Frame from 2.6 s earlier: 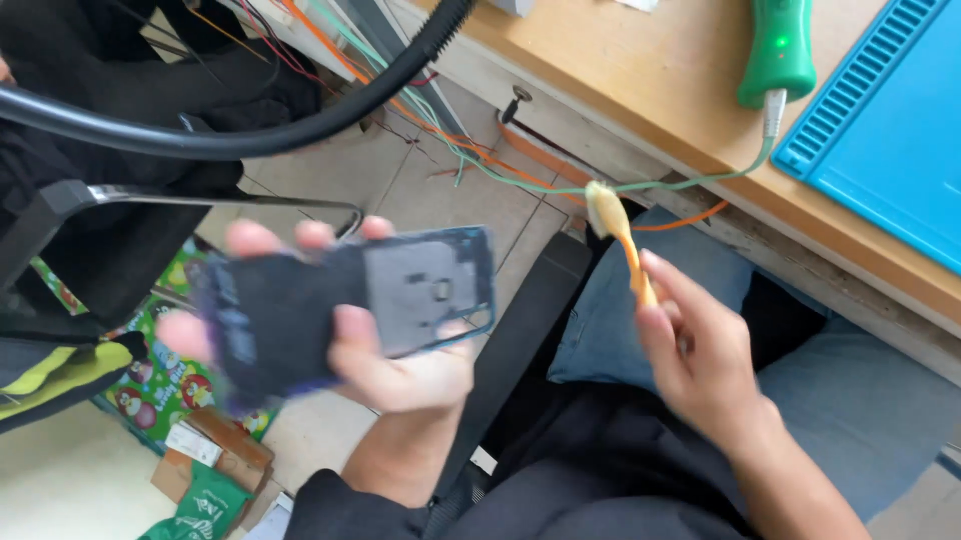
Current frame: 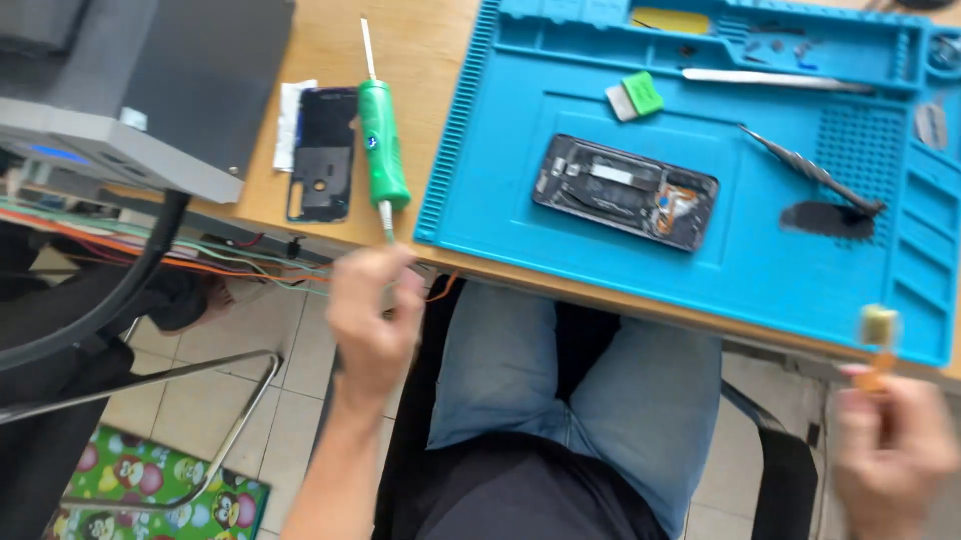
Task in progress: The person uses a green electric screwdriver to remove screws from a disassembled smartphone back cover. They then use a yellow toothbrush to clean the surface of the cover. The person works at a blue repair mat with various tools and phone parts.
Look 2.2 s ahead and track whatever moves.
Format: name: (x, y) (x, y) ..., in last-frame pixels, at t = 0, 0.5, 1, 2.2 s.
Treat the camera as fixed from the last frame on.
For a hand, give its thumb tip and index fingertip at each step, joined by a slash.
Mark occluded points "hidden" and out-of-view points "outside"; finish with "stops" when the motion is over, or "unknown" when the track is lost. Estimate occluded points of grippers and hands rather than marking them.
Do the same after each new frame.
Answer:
yellow toothbrush: (874, 382) (946, 200) (946, 200) hidden
green electric screwdriver: (381, 138) (381, 138) (425, 267) (561, 374)
left hand: (407, 275)/(412, 258) (429, 109)/(372, 52) (434, 278)/(437, 198) (572, 400)/(585, 352)

